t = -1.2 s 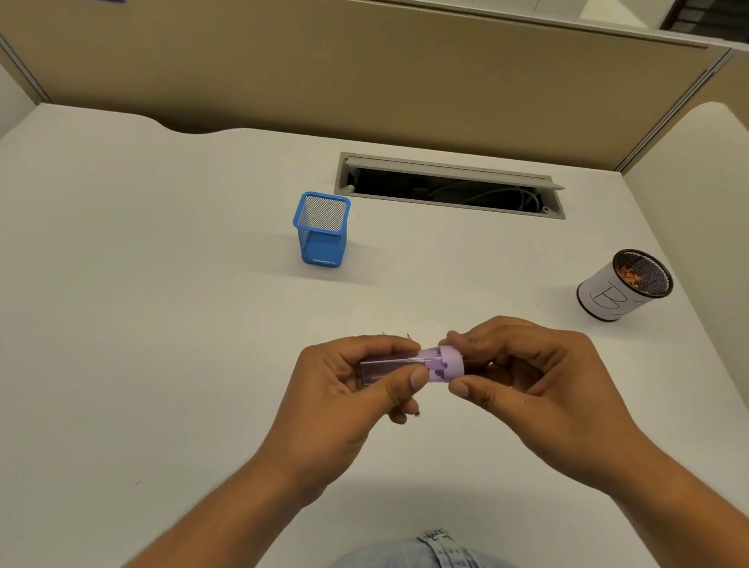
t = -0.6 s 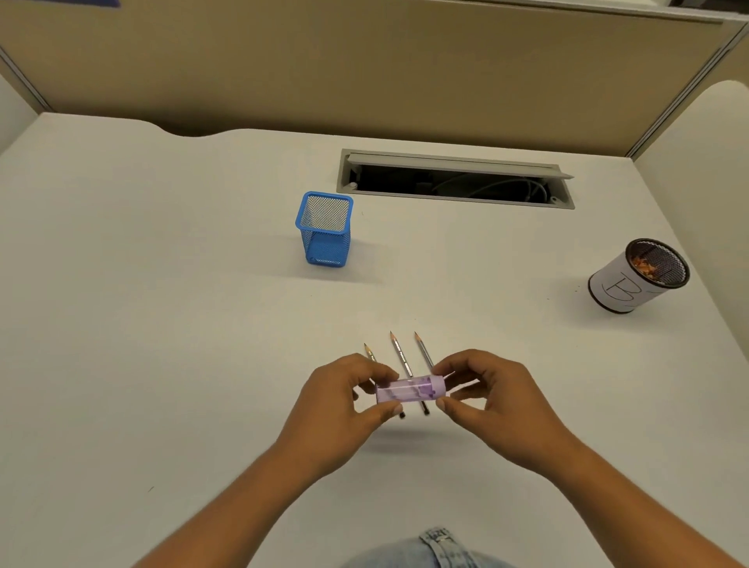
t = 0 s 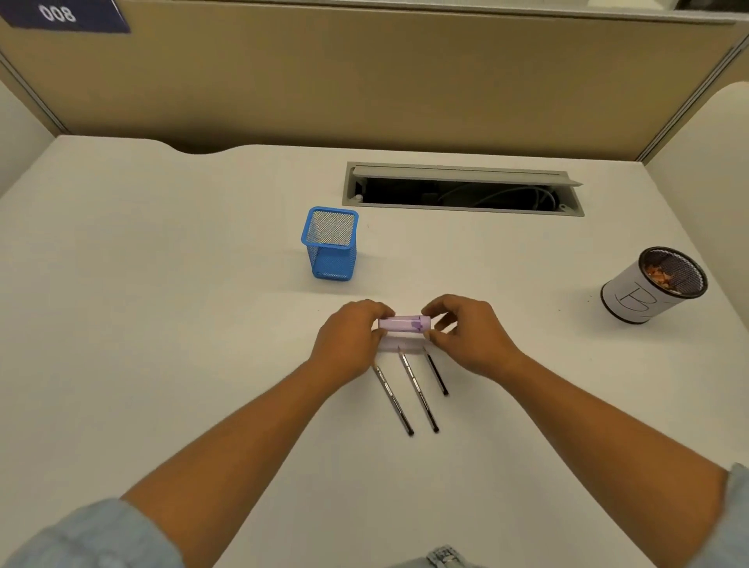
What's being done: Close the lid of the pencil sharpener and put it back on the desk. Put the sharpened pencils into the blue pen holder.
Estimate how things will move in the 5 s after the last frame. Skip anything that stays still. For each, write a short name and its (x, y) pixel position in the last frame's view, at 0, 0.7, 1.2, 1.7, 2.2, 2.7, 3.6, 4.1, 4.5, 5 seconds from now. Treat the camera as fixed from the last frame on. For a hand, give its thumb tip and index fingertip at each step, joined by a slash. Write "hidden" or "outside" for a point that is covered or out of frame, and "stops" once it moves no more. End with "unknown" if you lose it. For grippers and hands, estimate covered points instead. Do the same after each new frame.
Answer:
medium striped pencil: (393, 399) (393, 399) (393, 399) (392, 412) (332, 381) (308, 225) (327, 237) (326, 243) stops
long striped pencil: (418, 390) (418, 390) (418, 390) (418, 390) (418, 390) (418, 390) (418, 390) (418, 390) (422, 387) (376, 248)
short striped pencil: (437, 372) (437, 372) (437, 372) (437, 364) (426, 338) (362, 231) (346, 266) stops
left hand: (380, 327)/(390, 312) (395, 323)/(390, 287) (375, 369)/(355, 371) (380, 380)/(365, 395) (349, 351)/(333, 359) (297, 203)/(299, 212) (320, 236)/(315, 227) (313, 358)/(320, 336) (329, 366)/(321, 332) (327, 368)/(321, 335)
right hand: (427, 332)/(422, 316) (434, 323)/(427, 305) (459, 354)/(456, 352) (439, 370)/(436, 355) (432, 336)/(430, 332) (372, 213)/(363, 213) (349, 232)/(347, 234) (409, 324)/(403, 328) (409, 365)/(409, 347) (398, 248)/(396, 242)

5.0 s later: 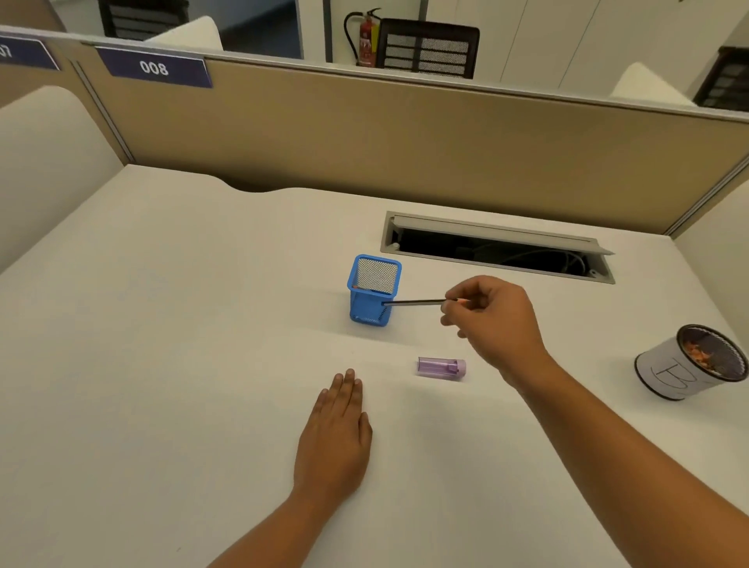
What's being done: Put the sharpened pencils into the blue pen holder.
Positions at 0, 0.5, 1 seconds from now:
long striped pencil: (426, 302) (388, 291) (378, 290)
right hand: (447, 304)/(446, 298) (401, 267)/(400, 265) (410, 267)/(412, 261)

